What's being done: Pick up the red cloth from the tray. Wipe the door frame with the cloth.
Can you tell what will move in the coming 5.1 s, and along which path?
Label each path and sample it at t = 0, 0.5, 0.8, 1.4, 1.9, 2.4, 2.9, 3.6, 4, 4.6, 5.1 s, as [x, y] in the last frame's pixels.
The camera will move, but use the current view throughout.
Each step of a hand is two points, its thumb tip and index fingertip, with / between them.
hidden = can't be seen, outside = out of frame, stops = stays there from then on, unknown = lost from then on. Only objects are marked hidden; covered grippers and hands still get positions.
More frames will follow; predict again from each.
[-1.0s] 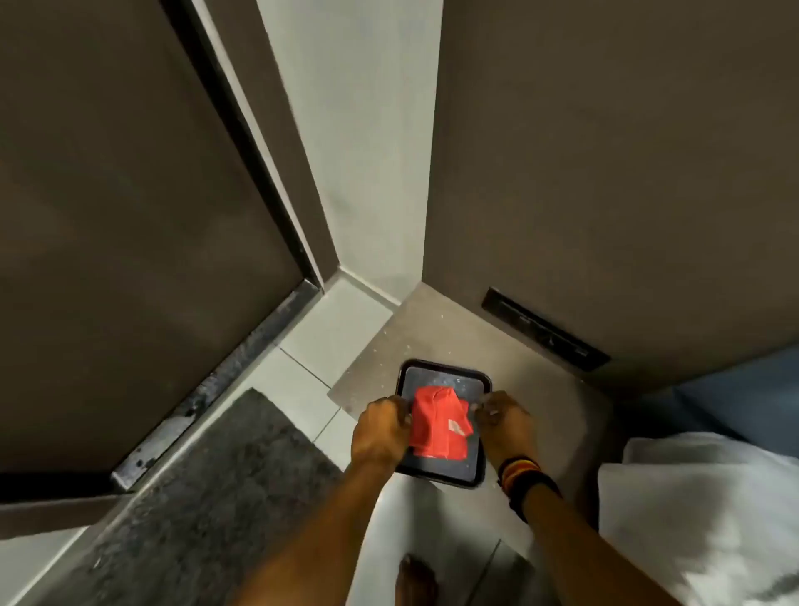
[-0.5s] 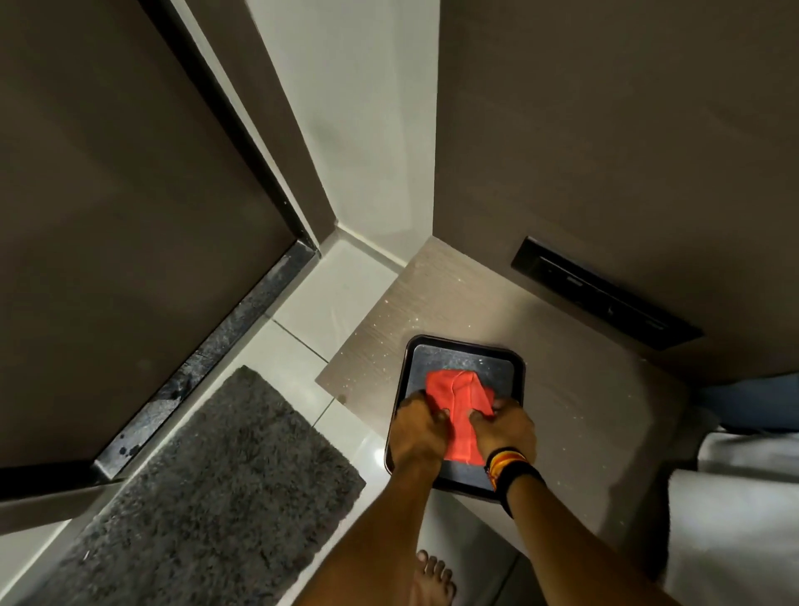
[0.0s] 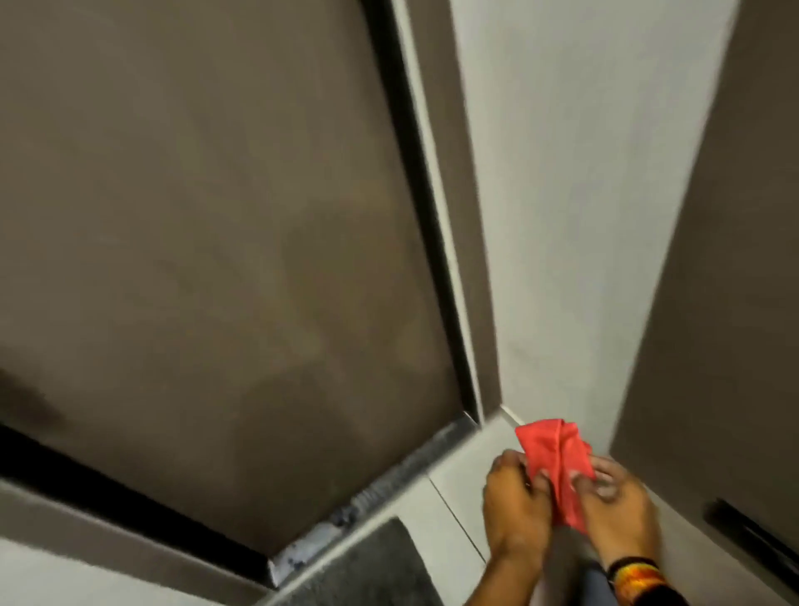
red cloth: [558, 465] [39, 112] outside outside outside outside outside hidden hidden hidden outside
right hand: [575, 488]/[578, 475] [78, 135]/[88, 107] outside outside outside outside outside unknown

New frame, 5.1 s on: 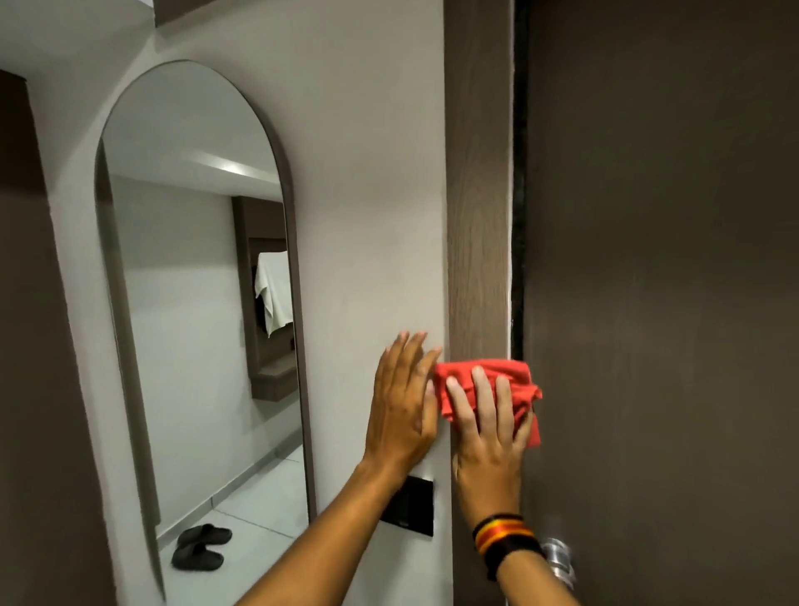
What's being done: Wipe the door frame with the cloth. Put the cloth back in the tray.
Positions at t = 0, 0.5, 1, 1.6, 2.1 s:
red cloth: [488, 394] [486, 556] outside hidden hidden
left hand: [431, 382]/[432, 347] [445, 534]/[441, 528] outside unknown
right hand: [468, 437]/[459, 375] outside/[455, 532] outside unknown

